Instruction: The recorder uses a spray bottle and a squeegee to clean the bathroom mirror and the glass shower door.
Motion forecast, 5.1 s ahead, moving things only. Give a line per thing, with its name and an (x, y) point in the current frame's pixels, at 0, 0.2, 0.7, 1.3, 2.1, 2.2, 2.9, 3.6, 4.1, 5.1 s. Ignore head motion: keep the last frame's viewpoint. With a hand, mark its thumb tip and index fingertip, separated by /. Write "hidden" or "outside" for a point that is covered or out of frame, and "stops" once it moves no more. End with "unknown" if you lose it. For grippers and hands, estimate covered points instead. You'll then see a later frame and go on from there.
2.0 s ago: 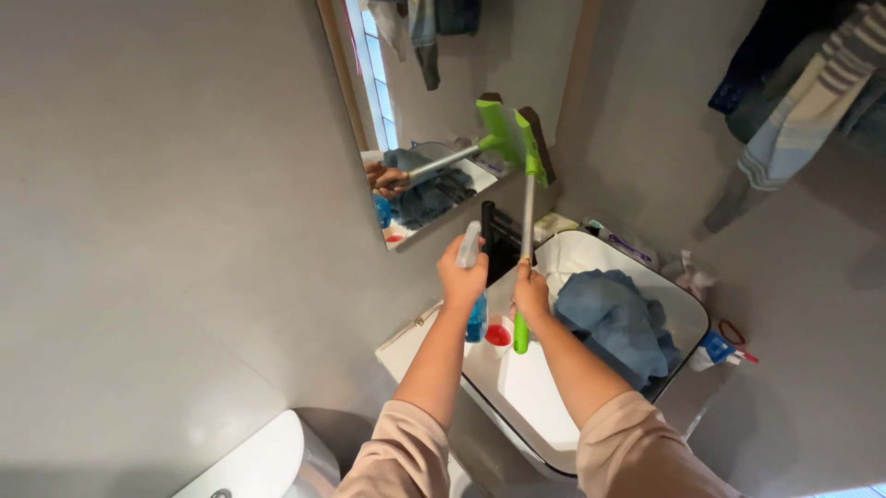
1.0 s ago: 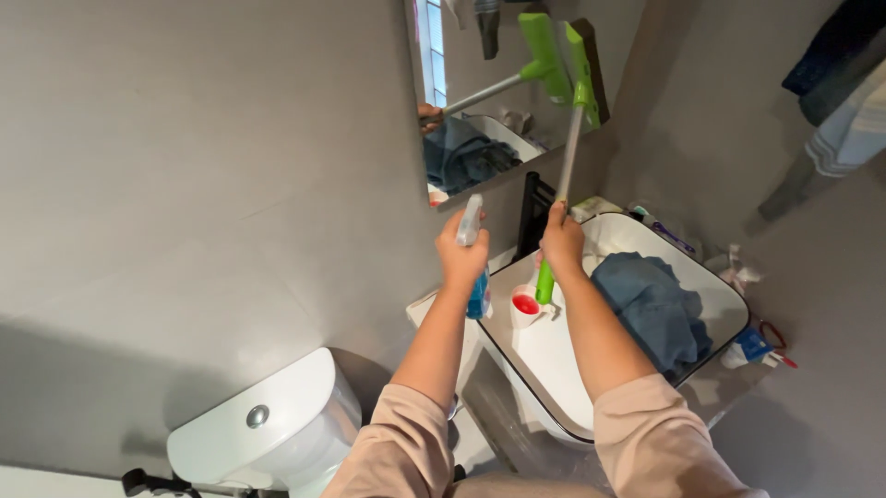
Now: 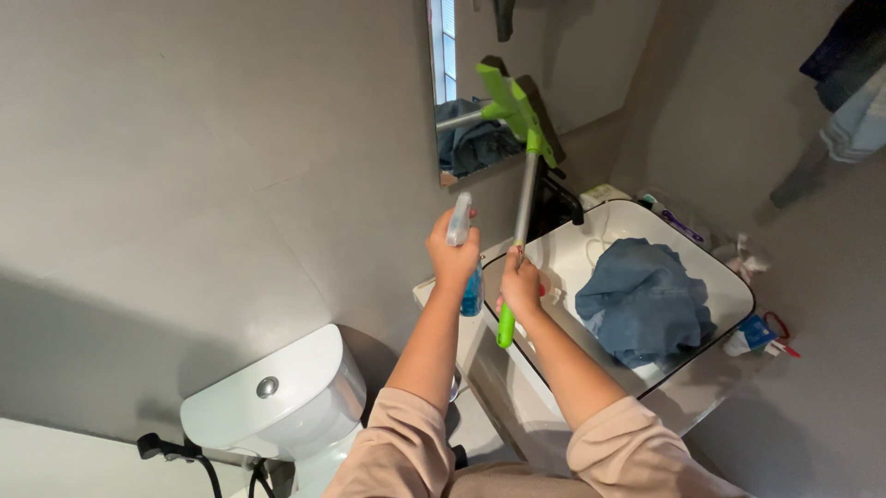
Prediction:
blue spray bottle: (469, 266) (470, 271) (464, 307) (437, 300) (431, 335) (436, 339) (431, 268) (431, 355) (393, 350) (398, 318)
green squeegee with metal handle: (526, 196) (520, 215) (488, 273) (523, 181) (500, 333) (508, 321) (525, 94) (413, 275) (356, 310) (364, 285)
small thin metal tool: (460, 269) (460, 269) (460, 269) (460, 269) (460, 269) (460, 269) (460, 269) (460, 269) (460, 269) (439, 264)
left hand: (470, 228)/(469, 211) (473, 235)/(472, 218) (464, 268)/(463, 252) (433, 265)/(430, 248) (425, 299)/(421, 285) (430, 299)/(427, 286) (421, 224)/(414, 212) (433, 338)/(439, 318) (400, 342)/(402, 325) (404, 315)/(406, 299)
right hand: (513, 244)/(503, 268) (512, 262)/(507, 283) (493, 316)/(490, 332) (520, 249)/(522, 263) (512, 379)/(510, 398) (517, 366)/(515, 385) (509, 158)/(509, 173) (459, 323)/(448, 325) (419, 320)/(416, 321) (441, 256)/(445, 252)

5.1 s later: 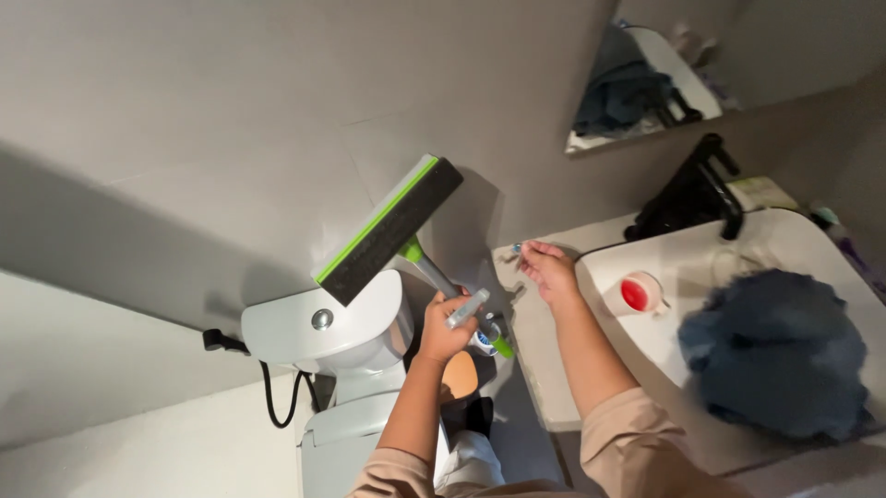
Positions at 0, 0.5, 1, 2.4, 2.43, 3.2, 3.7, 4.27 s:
blue spray bottle: (464, 321) (608, 393) outside outside outside outside outside outside
green squeegee with metal handle: (433, 273) (604, 301) outside outside outside outside outside outside
small thin metal tool: (522, 250) (764, 372) outside outside outside outside outside hidden
left hand: (471, 320)/(477, 302) (633, 384)/(651, 368) outside outside outside outside outside outside
right hand: (527, 246)/(533, 239) (758, 379)/(758, 318) outside outside outside outside outside outside

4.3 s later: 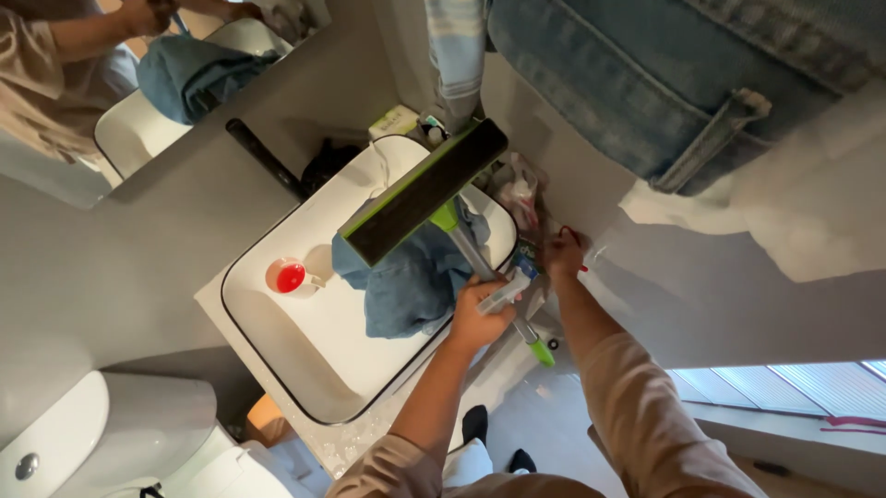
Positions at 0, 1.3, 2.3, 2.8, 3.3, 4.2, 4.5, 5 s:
blue spray bottle: (498, 300) outside outside outside outside outside outside outside
green squeegee with metal handle: (468, 250) (140, 420) outside outside (92, 276) (82, 363) (72, 405) (63, 422)
left hand: (509, 307)/(517, 295) outside outside outside outside outside outside outside
right hand: (556, 233)/(558, 229) (230, 481)/(239, 486) outside outside/(38, 251) (113, 349)/(139, 345) (125, 400)/(147, 425) (116, 449)/(152, 454) (130, 456)/(156, 476)

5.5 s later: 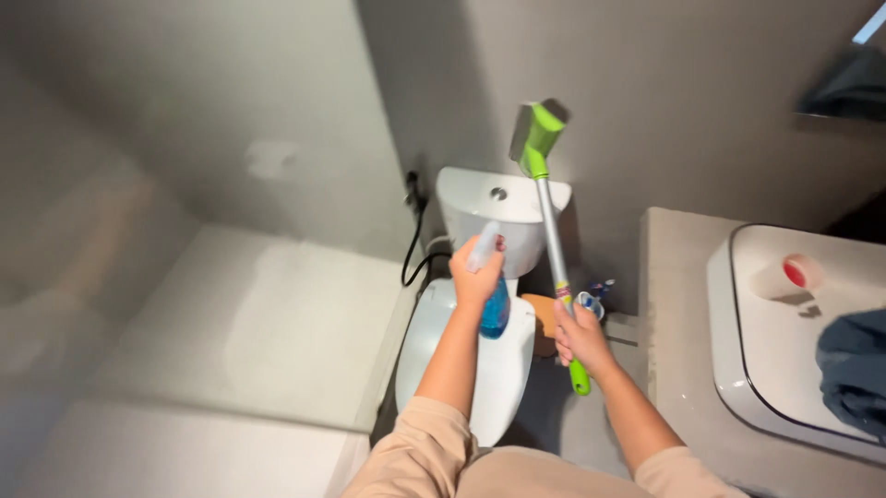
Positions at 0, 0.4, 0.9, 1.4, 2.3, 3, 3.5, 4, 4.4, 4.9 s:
blue spray bottle: (493, 288) (370, 387) outside outside (5, 387) (81, 211) (134, 114) (118, 12) (194, 86) (277, 128)
green squeegee with metal handle: (551, 232) (424, 325) outside (124, 451) (102, 243) (205, 184) (260, 191) (282, 209) (272, 230) (283, 244)
left hand: (498, 252)/(500, 239) (361, 346)/(362, 337) outside outside outside (88, 189)/(96, 182) (137, 91)/(140, 88) outside (194, 65)/(197, 70) (291, 100)/(294, 106)
right hand: (557, 302)/(557, 320) (454, 390)/(457, 398) outside (183, 494)/outside (128, 296)/(133, 306) (179, 244)/(198, 249) (221, 246)/(230, 253) (240, 247)/(245, 257) (235, 247)/(239, 259) (246, 257)/(250, 270)

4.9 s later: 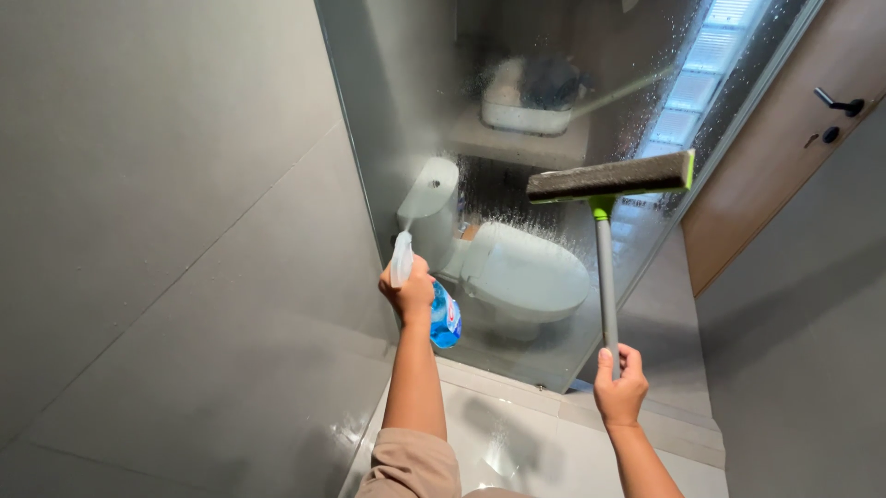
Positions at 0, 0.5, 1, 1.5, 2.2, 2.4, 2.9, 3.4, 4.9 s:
blue spray bottle: (435, 299) (436, 130) (490, 52) (592, 21) (518, 130) (511, 172) (500, 297) (515, 179) (476, 134)
green squeegee with metal handle: (606, 271) (643, 182) (703, 71) (823, 28) outside outside (615, 221) (838, 18) hidden
left hand: (415, 259)/(419, 261) (405, 86)/(414, 75) outside outside (523, 64)/(535, 47) (518, 120)/(524, 101) (501, 265)/(507, 253) (517, 142)/(524, 123) (475, 92)/(480, 76)
right hand: (605, 348)/(617, 346) (625, 275)/(630, 275) (663, 181)/(663, 189) (717, 172)/(763, 138) unknown

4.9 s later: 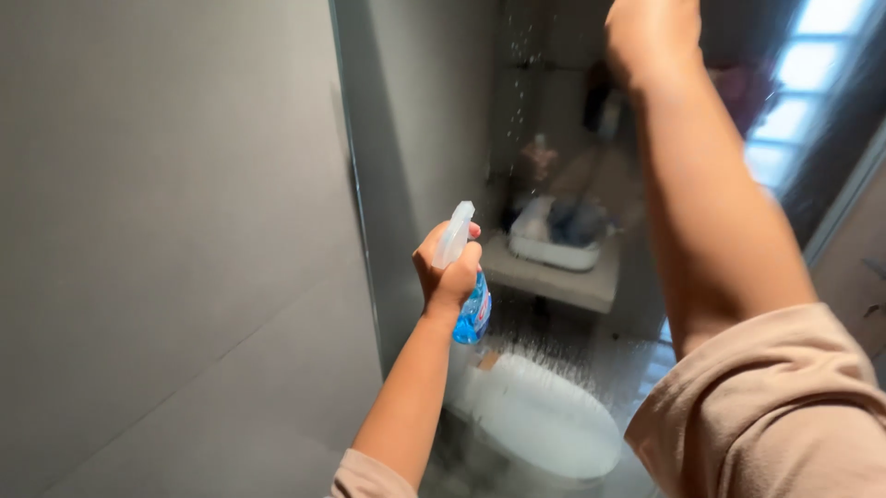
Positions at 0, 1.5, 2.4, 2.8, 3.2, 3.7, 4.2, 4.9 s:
blue spray bottle: (471, 288) (391, 270) (409, 487) (456, 428) (505, 479) (535, 428) (512, 454) (513, 421)
green squeegee with metal handle: hidden hidden (524, 465) (675, 246) (610, 482) (700, 286) (589, 445) (671, 262)
left hand: (470, 249)/(475, 235) (387, 226)/(393, 207) (412, 445)/(417, 432) (457, 401)/(463, 384) (504, 446)/(510, 434) (533, 399)/(539, 385) (512, 419)/(515, 407) (516, 381)/(521, 367)

